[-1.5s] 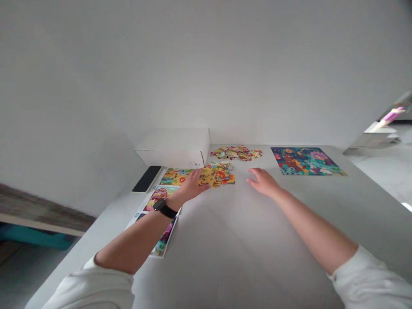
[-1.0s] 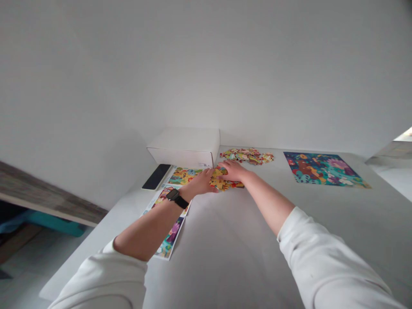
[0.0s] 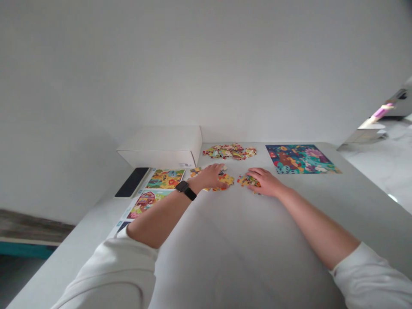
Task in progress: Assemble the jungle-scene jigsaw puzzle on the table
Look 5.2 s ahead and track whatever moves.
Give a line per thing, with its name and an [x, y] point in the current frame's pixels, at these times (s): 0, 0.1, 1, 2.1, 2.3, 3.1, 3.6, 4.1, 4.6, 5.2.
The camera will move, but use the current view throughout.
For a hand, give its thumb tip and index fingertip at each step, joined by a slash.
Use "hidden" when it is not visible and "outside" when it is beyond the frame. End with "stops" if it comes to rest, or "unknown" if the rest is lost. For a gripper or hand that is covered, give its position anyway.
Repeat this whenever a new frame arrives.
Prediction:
red and yellow jigsaw piece: hidden hidden hidden [248, 188] [235, 200] hidden hidden hidden hidden hidden
green jigsaw piece: hidden hidden hidden hidden hidden hidden [270, 178] [270, 179] [267, 177] [259, 175]
left hand: [228, 187]/[225, 166] [232, 188]/[232, 168] [227, 185]/[227, 169] [226, 186]/[224, 181] [236, 197]/[228, 197] [229, 195]/[228, 189] [231, 197]/[229, 190] [232, 198]/[229, 192] stops
right hand: [248, 186]/[245, 175] [249, 185]/[246, 175] [254, 186]/[253, 171] [245, 192]/[246, 172] [234, 205]/[232, 183] [259, 170]/[258, 173] [270, 178]/[274, 179] [272, 181]/[270, 182] [272, 177]/[271, 177] [262, 174]/[266, 178]

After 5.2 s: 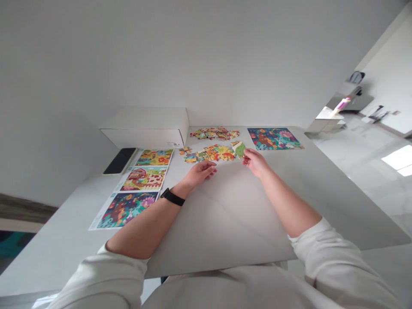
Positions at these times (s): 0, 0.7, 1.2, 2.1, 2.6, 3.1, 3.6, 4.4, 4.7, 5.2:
green jigsaw piece: [239, 150] [220, 164] [222, 170] [247, 167] stops
yellow-green jigsaw piece with brown stripe: hidden hidden hidden hidden hidden hidden [237, 146] [238, 144] [239, 145] [248, 145]
left hand: [217, 168]/[216, 166] [216, 165]/[211, 169] [219, 168]/[215, 173] [216, 165]/[216, 169] [217, 167]/[216, 171] stops
right hand: [241, 149]/[245, 153] [220, 169]/[223, 169] [227, 174]/[220, 165] [252, 170]/[247, 167] [252, 169]/[247, 166] [252, 167]/[247, 166] [251, 164]/[248, 162] [236, 146]/[239, 143] [240, 148]/[240, 142] [249, 147]/[250, 147]

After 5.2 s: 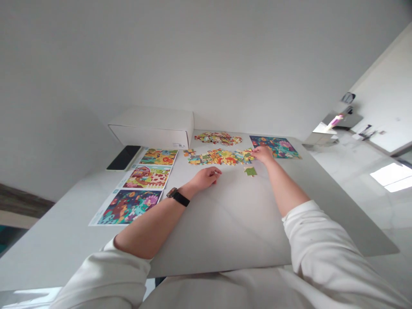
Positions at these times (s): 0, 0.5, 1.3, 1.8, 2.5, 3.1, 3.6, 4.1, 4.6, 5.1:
yellow-green jigsaw piece with brown stripe: [250, 152] [258, 145] [230, 172] [234, 175] [232, 177] [230, 180] [234, 179] [262, 173] [255, 181] [255, 180]
left hand: [220, 175]/[221, 176] [222, 175]/[220, 175] [231, 178]/[224, 179] [234, 184]/[228, 185] [230, 178]/[222, 180] [229, 178]/[222, 179] [232, 178]/[225, 180] [243, 174]/[244, 170] [247, 193]/[252, 183] [249, 195]/[253, 184]
right hand: [250, 154]/[251, 154] [256, 150]/[260, 150] [234, 176]/[235, 178] [239, 173]/[239, 174] [233, 179]/[235, 176] [231, 180]/[234, 178] [239, 187]/[235, 177] [264, 179]/[263, 171] [258, 184]/[255, 178] [259, 184]/[254, 179]

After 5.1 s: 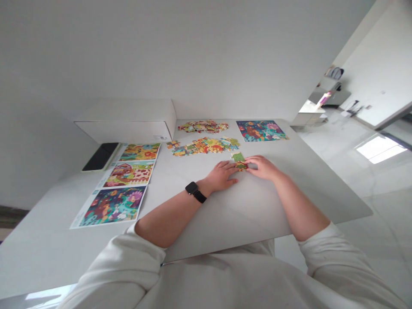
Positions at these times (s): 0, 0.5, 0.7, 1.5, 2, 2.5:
orange-yellow jigsaw piece: hidden hidden hidden hidden [233, 142] [242, 136]
left hand: [237, 180]/[240, 169] [237, 180]/[241, 169] [237, 180]/[241, 170] [235, 177]/[239, 170] [230, 169]/[235, 163] [227, 162]/[231, 158]
right hand: [246, 169]/[242, 165] [245, 169]/[241, 164] [245, 169]/[241, 164] [242, 167]/[239, 161] [229, 145]/[233, 141] [242, 133]/[243, 137]

